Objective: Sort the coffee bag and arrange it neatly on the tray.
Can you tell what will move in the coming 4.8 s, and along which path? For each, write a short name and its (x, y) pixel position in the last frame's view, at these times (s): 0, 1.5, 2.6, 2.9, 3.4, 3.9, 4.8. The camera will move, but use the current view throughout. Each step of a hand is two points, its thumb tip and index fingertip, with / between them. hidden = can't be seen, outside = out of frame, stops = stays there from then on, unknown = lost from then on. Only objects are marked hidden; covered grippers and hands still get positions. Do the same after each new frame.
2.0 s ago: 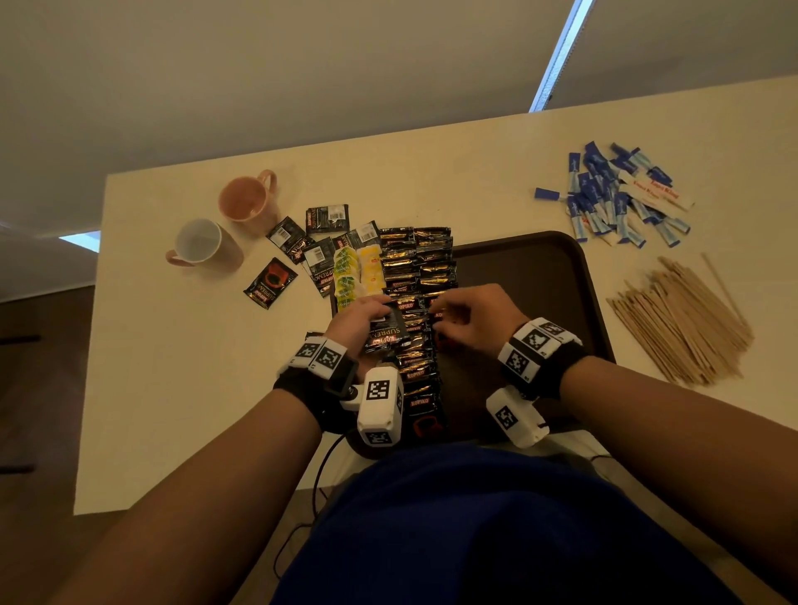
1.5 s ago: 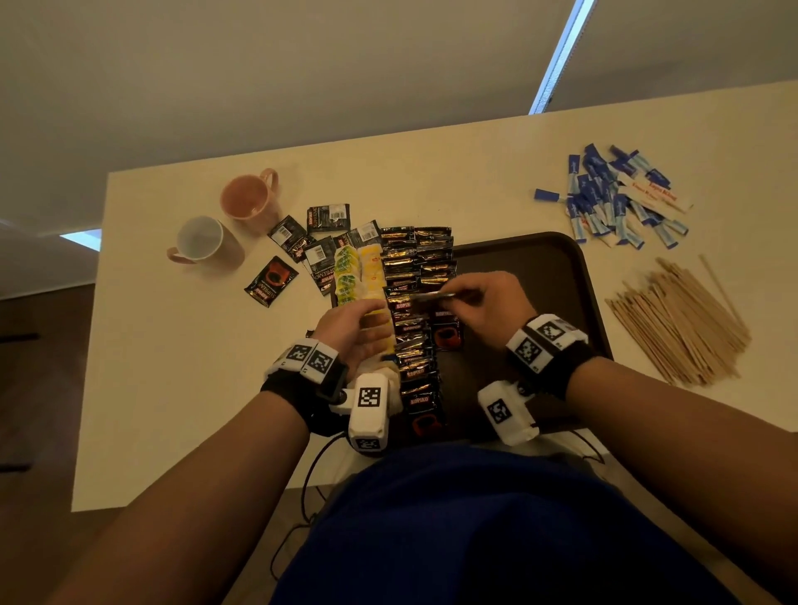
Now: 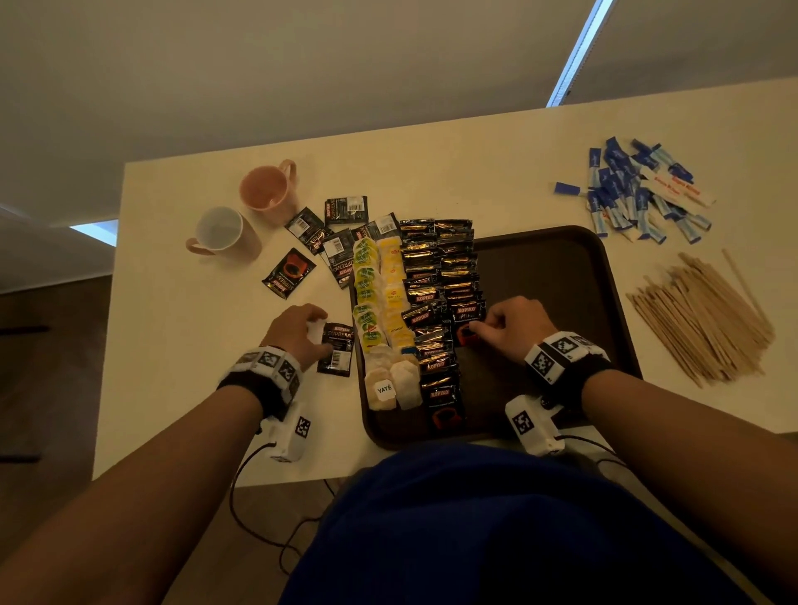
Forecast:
black coffee sachet: (335, 349) (353, 289) (469, 334) (469, 334) (463, 339) stops
black coffee sachet: (288, 272) (288, 272) (297, 266) (296, 268) (309, 282) (337, 296) (377, 304)
black coffee sachet: (338, 254) (338, 254) (338, 254) (338, 254) (338, 254) (338, 254) (340, 275)
left hand: (334, 347)/(325, 316) (338, 290)/(350, 287) (295, 283)/(293, 270) (295, 290)/(290, 275) (305, 301)/(293, 281) (333, 291)/(348, 268) (341, 294)/(341, 257)
right hand: (469, 323)/(485, 338) (362, 298)/(359, 291) (481, 338)/(487, 335) (485, 335)/(490, 336) (451, 300)/(466, 316) (346, 304)/(348, 285) (378, 307)/(392, 311)

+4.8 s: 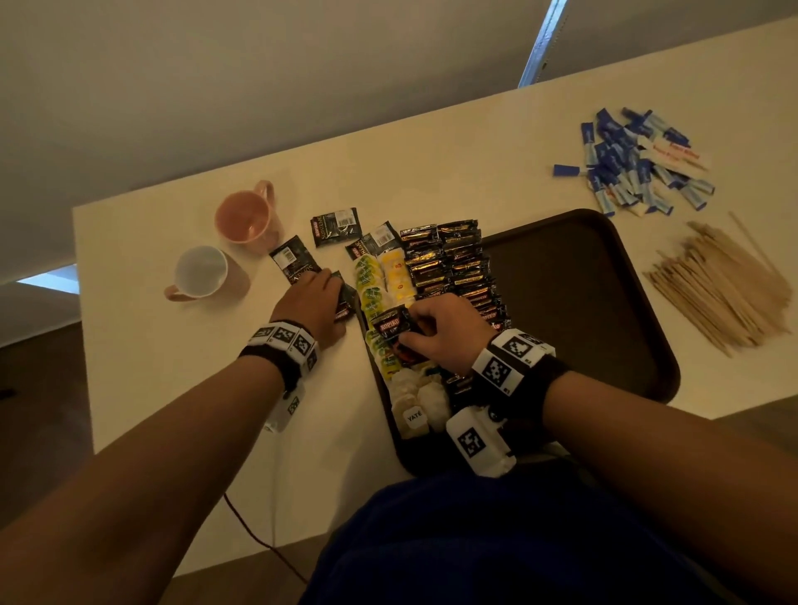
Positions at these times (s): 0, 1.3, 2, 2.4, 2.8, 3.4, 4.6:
black coffee sachet: (398, 332) (530, 441) (585, 403) (573, 398) (580, 409) (697, 473) (697, 473)
black coffee sachet: (342, 299) (419, 342) (438, 343) (435, 345) (438, 349) (477, 342) (496, 361)
black coffee sachet: hidden (399, 333) (414, 338) (412, 342) (415, 345) (444, 341) (441, 352)
left hand: (347, 320)/(340, 279) (419, 348)/(404, 307) (432, 348)/(412, 316) (427, 353)/(413, 322) (431, 357)/(418, 327) (456, 358)/(450, 327) (444, 362)/(436, 333)
right hand: (398, 334)/(416, 338) (458, 339)/(465, 332) (512, 357)/(518, 353) (505, 351)/(515, 354) (510, 353)/(519, 354) (493, 349)/(496, 343) (513, 361)/(529, 369)

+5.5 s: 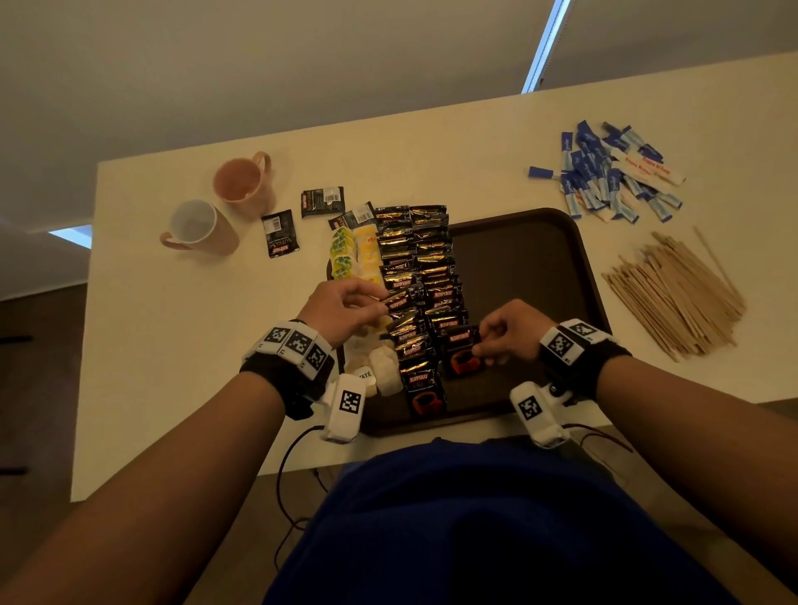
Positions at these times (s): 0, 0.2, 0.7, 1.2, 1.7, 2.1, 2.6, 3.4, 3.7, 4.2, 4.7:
black coffee sachet: (279, 233) (279, 233) (279, 233) (278, 228) (295, 244) (297, 257) (354, 234) (445, 257) (457, 260) (460, 265) (464, 279)
black coffee sachet: (323, 201) (323, 201) (323, 201) (323, 201) (323, 201) (323, 201) (323, 201) (334, 200) (336, 205) (338, 216) (310, 212)
black coffee sachet: (354, 218) (354, 218) (354, 218) (354, 218) (354, 218) (354, 218) (354, 218) (354, 218) (354, 218) (350, 219) (322, 207)
left hand: (383, 309)/(386, 297) (368, 309)/(369, 300) (342, 310)/(344, 303) (277, 246)/(283, 234) (295, 260)/(287, 232) (301, 263)/(292, 242) (358, 225)/(366, 213) (350, 216)/(327, 187) (337, 229)/(321, 194) (332, 240)/(330, 206) (317, 235)/(294, 213)
right hand: (476, 351)/(476, 348) (476, 355)/(480, 353) (464, 345)/(479, 355) (469, 306)/(479, 320) (481, 309)/(489, 320) (479, 308)/(487, 322) (415, 261)/(404, 227) (461, 270)/(455, 263) (474, 277)/(469, 267) (477, 282)/(471, 274) (482, 296)/(477, 290)

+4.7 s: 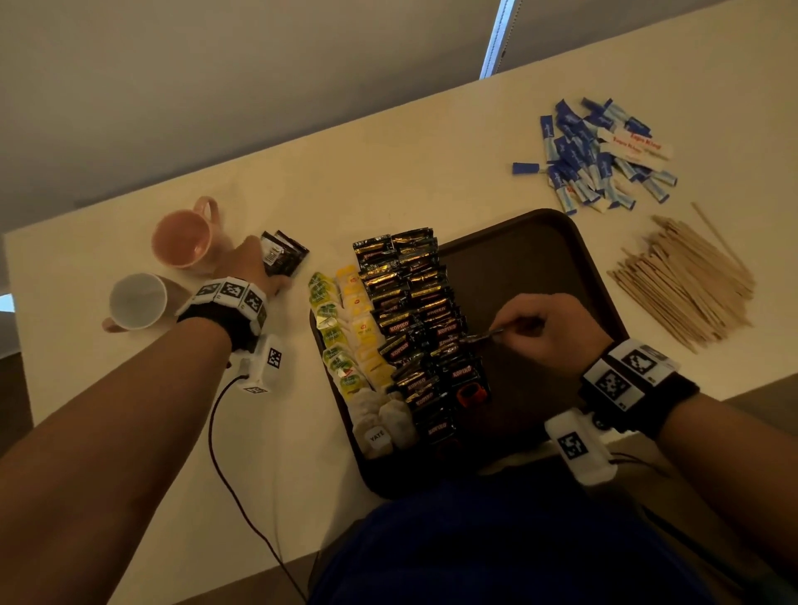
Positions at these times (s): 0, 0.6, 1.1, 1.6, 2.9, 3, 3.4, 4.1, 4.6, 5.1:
black coffee sachet: (480, 336) (498, 421) (481, 422) (481, 432) (481, 432) hidden hidden hidden hidden hidden
black coffee sachet: (276, 254) (269, 295) (328, 337) (363, 353) (487, 397) (492, 422) (475, 409) (485, 440) (485, 440) hidden
black coffee sachet: (289, 252) (285, 298) (339, 335) (374, 358) (399, 362) (403, 367) (419, 376) (437, 370) (464, 395) (482, 423)
left hand: (290, 281)/(258, 260) (287, 321)/(277, 299) (333, 367)/(318, 333) (367, 379)/(347, 337) (375, 355)/(375, 359) (380, 359)/(380, 364) (398, 366)/(398, 373) (416, 367)/(413, 372) (423, 363)/(424, 367) (387, 356)/(392, 361)
right hand: (495, 335)/(490, 331) (506, 397)/(506, 395) (486, 395)/(492, 393) (497, 369)/(502, 365) (502, 391)/(500, 391) (503, 415)/(509, 418) (484, 402)/(506, 405) (464, 373)/(459, 366) (482, 397)/(481, 396) (494, 422)/(509, 423)

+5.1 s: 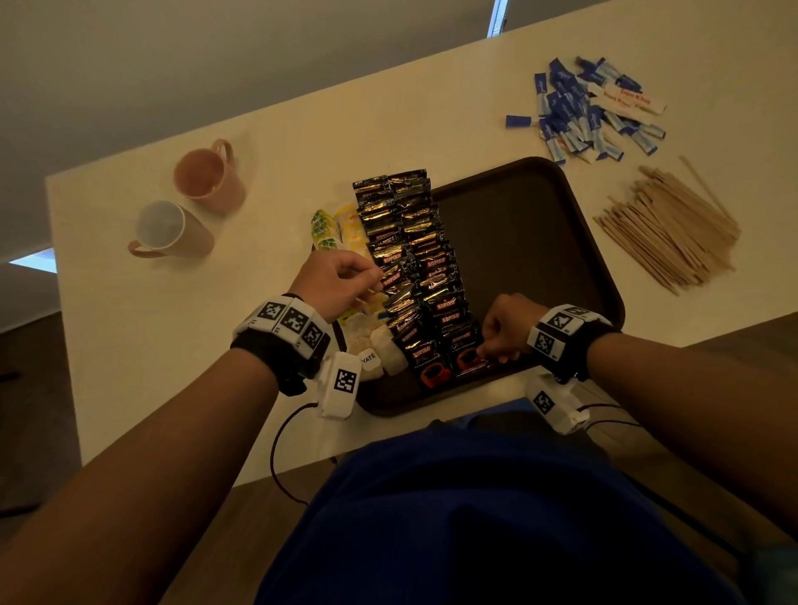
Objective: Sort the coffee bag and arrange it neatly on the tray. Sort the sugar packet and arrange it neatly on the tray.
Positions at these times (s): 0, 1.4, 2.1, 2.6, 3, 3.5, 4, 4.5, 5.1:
bunch of blue sugar packets: (574, 132) (574, 132) (574, 132) (574, 132) (558, 112) (571, 106) (596, 82) (564, 103) (548, 106)
left hand: (376, 272)/(381, 275) (388, 276)/(392, 279) (493, 195)/(499, 197) (578, 141)/(581, 144) (540, 153)/(548, 152) (539, 154)/(544, 153) (600, 43)/(592, 82) (590, 48)/(589, 89) (544, 74)/(563, 93)
right hand: (478, 349)/(492, 352) (485, 327)/(492, 328) (531, 201)/(531, 208) (589, 118)/(599, 116) (555, 130)/(563, 113) (574, 119)/(585, 110) (579, 77)/(615, 85) (561, 96)/(572, 109) (572, 157)/(551, 50)

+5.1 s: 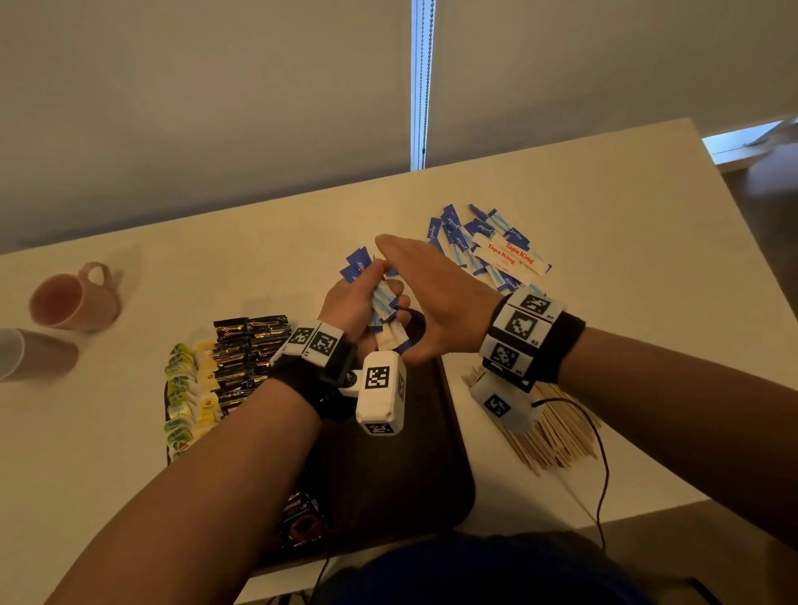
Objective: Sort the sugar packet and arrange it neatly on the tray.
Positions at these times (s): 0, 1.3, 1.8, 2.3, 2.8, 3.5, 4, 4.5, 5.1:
bunch of blue sugar packets: (458, 236) (458, 236) (458, 236) (458, 230) (449, 232) (471, 191) (402, 235) (392, 246) (392, 242)
left hand: (381, 260)/(395, 283) (404, 275)/(408, 281) (388, 263)/(384, 283) (393, 265)/(390, 280) (383, 266)/(381, 279) (391, 264)/(391, 278) (388, 263)/(396, 270) (374, 258)/(409, 271) (402, 256)/(413, 276)
right hand: (389, 358)/(382, 243) (386, 340)/(370, 246) (471, 247)/(476, 218) (452, 245)/(492, 219) (455, 243)/(463, 230) (461, 191)/(470, 185) (393, 226)/(399, 220) (380, 231)/(391, 228) (379, 240)/(388, 230)

